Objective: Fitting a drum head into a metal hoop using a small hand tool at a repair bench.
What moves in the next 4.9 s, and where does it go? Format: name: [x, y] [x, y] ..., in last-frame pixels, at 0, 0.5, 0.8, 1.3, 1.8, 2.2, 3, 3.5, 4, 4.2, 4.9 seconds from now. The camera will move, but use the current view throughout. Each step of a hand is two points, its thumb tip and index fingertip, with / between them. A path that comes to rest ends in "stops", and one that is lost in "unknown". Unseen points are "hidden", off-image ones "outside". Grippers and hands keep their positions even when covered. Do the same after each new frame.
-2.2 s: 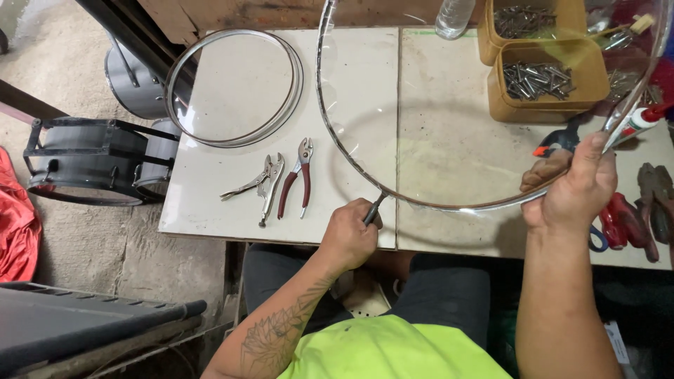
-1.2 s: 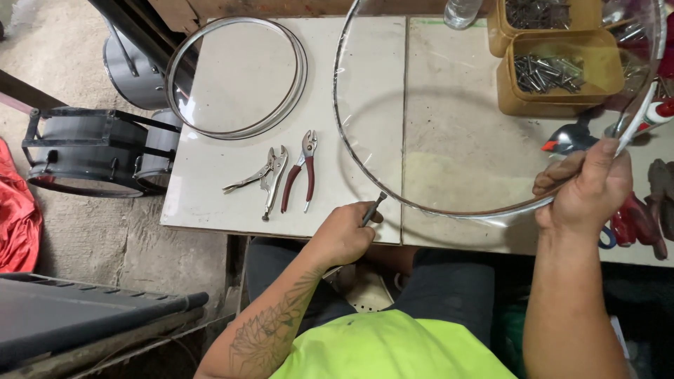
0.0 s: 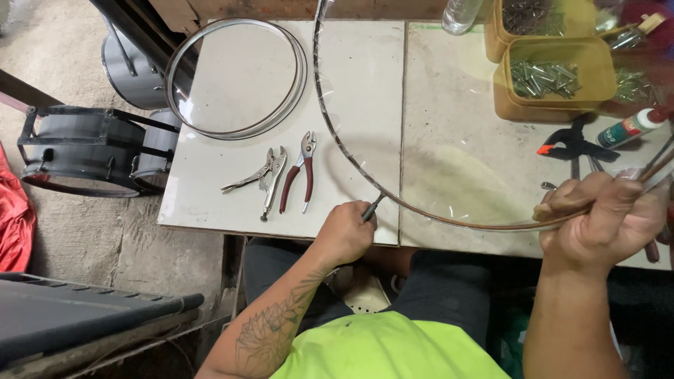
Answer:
clear drum head with partly fitted metal hoop: [503, 63] [504, 67] [495, 67] [475, 67] [444, 63] [465, 55] [481, 54] [472, 47] [479, 33] stops
left hand: [365, 223]/[361, 230] [367, 226]/[363, 231] [367, 227]/[363, 231] [366, 225]/[371, 229] [372, 224]/[379, 226] [372, 227]/[385, 218] [368, 228]/[381, 214] [365, 228]/[381, 216] [366, 225]/[380, 219] [363, 224]/[377, 224] [360, 220]/[367, 225]
right hand: [635, 181]/[635, 158] [640, 136]/[619, 136] [623, 122]/[605, 141] [597, 115]/[578, 130] [516, 155]/[508, 156] [559, 144]/[524, 159] [589, 160]/[538, 166] [587, 175]/[556, 177] [587, 178]/[553, 179] [583, 178]/[548, 178] [574, 167]/[538, 171]

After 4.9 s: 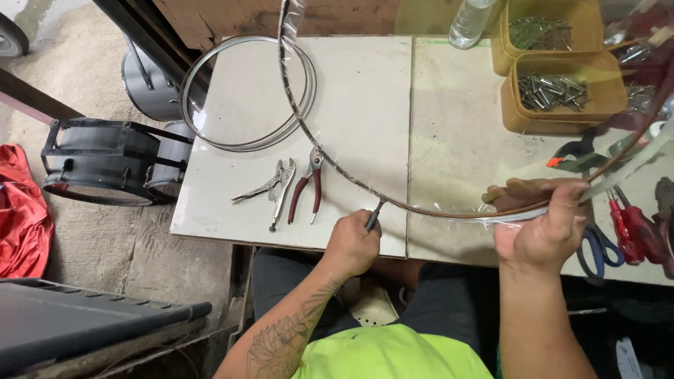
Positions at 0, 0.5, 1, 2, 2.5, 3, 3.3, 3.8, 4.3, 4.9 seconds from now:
clear drum head with partly fitted metal hoop: [479, 55] [483, 57] [489, 62] [492, 61] [497, 62] [496, 59] [492, 58] [490, 62] [480, 69] [494, 72]
left hand: [367, 233]/[373, 238] [370, 233]/[374, 239] [370, 234]/[384, 210] [374, 234]/[388, 227] [374, 230]/[387, 219] [369, 229]/[382, 231] [370, 228]/[376, 234] [374, 231]/[373, 236] [375, 233]/[376, 234] [364, 243]/[379, 230]
right hand: [581, 184]/[545, 187] [589, 165]/[548, 175] [593, 162]/[553, 174] [593, 172]/[551, 182] [591, 177]/[551, 185] [593, 189]/[549, 191] [593, 185]/[549, 189] [593, 160]/[554, 178] [574, 153]/[543, 167] [594, 163]/[557, 174]

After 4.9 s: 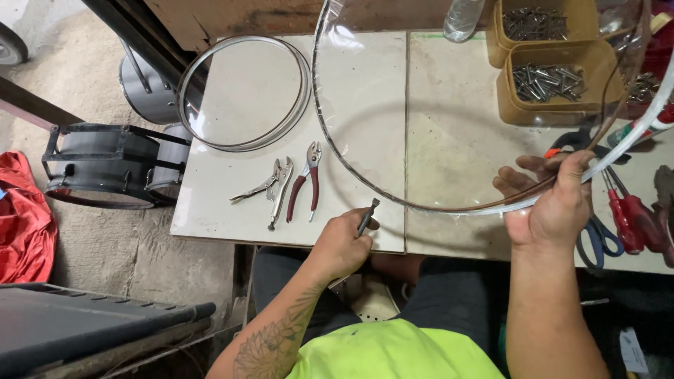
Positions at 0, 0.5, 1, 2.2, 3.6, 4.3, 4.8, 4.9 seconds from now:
left hand: [361, 239]/[376, 225] [366, 235]/[379, 229] [365, 233]/[375, 236] [365, 235]/[380, 226] [361, 227]/[368, 227] [362, 229]/[373, 222] [362, 222]/[358, 228] [362, 222]/[357, 230]
right hand: [587, 151]/[551, 164] [589, 160]/[552, 172] [598, 170]/[548, 179] [609, 154]/[569, 165] [611, 172]/[564, 177] [597, 174]/[558, 182] stops

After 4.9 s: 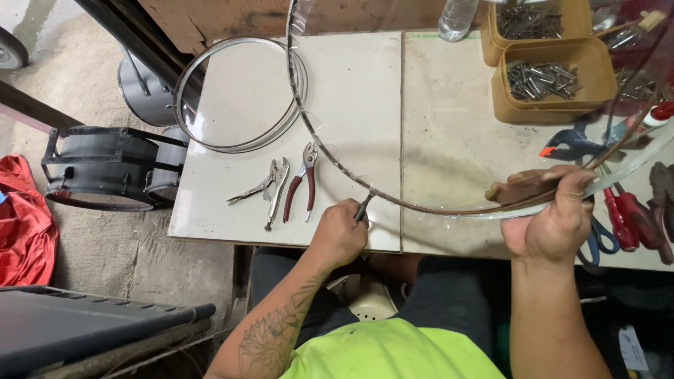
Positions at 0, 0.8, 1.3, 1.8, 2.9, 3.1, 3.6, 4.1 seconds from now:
left hand: [358, 221]/[354, 229] [359, 230]/[364, 234] [357, 234]/[374, 221] [361, 229]/[369, 220] [359, 227]/[357, 233] [358, 227]/[354, 233] [358, 229]/[367, 224] [359, 229]/[365, 223]
right hand: [588, 172]/[550, 178] [583, 144]/[550, 160] [625, 164]/[581, 168] [630, 182]/[578, 182] [611, 139]/[571, 155] [594, 134]/[565, 151] [610, 154]/[569, 165] [621, 164]/[578, 170]

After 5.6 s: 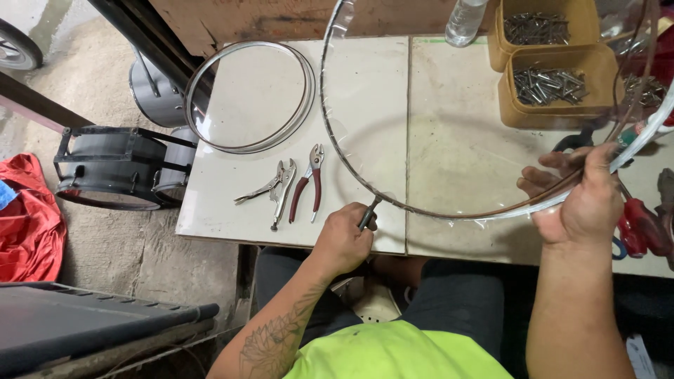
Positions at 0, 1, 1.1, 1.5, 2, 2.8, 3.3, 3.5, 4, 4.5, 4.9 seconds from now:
clear drum head with partly fitted metal hoop: [490, 68] [436, 123] [430, 129] [403, 167] [404, 163] [416, 152] [425, 132] [430, 123] [409, 161] [410, 163] [414, 169]
small dark metal punch tool: [369, 214] [307, 183] [306, 182] [300, 190] [314, 200] [340, 231] [361, 254] [368, 253] [362, 255] [349, 252] [358, 259]
left hand: [363, 230]/[371, 231] [328, 184]/[329, 184] [332, 186]/[327, 188] [331, 194]/[323, 197] [342, 202]/[336, 205] [352, 245]/[354, 239] [362, 271]/[368, 267] [369, 271]/[375, 265] [366, 270]/[373, 268] [356, 270]/[364, 265] [362, 277]/[370, 273]
right hand: [612, 143]/[573, 159] [542, 155]/[519, 174] [530, 157]/[511, 176] [499, 173]/[480, 186] [470, 205]/[439, 198] [423, 217]/[426, 196] [429, 227]/[435, 197] [432, 227]/[440, 196] [424, 225]/[426, 204] [390, 244]/[411, 225] [397, 234]/[414, 223]

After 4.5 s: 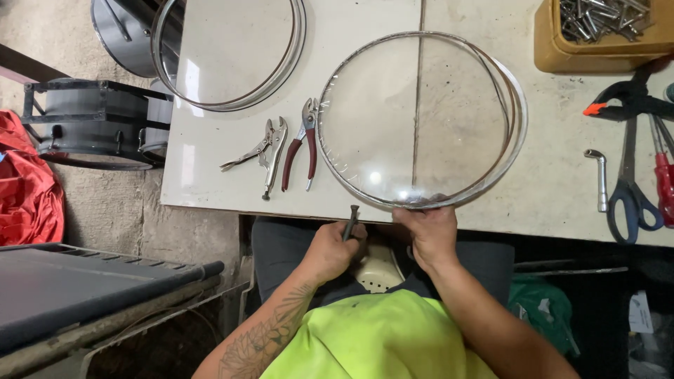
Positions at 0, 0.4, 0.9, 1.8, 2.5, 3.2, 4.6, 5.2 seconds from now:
clear drum head with partly fitted metal hoop: [420, 120] [424, 127] [431, 112] [453, 72] [458, 80] [463, 88] [456, 78] [447, 67]
small dark metal punch tool: [350, 223] [359, 230] [370, 234] [382, 221] [383, 224] [381, 216] [380, 212] [378, 208]
left hand: [356, 243]/[366, 236] [363, 250]/[372, 244] [373, 251]/[380, 250] [385, 240]/[391, 237] [388, 245]/[390, 240] [383, 234]/[382, 241] [382, 225]/[372, 234] [377, 228]/[372, 231]
right hand: [394, 212]/[418, 191] [402, 202]/[422, 189] [402, 205]/[412, 189] [412, 198]/[417, 188] [413, 199]/[421, 186] [408, 198]/[415, 184] [539, 132]/[550, 127] [531, 117]/[535, 112]

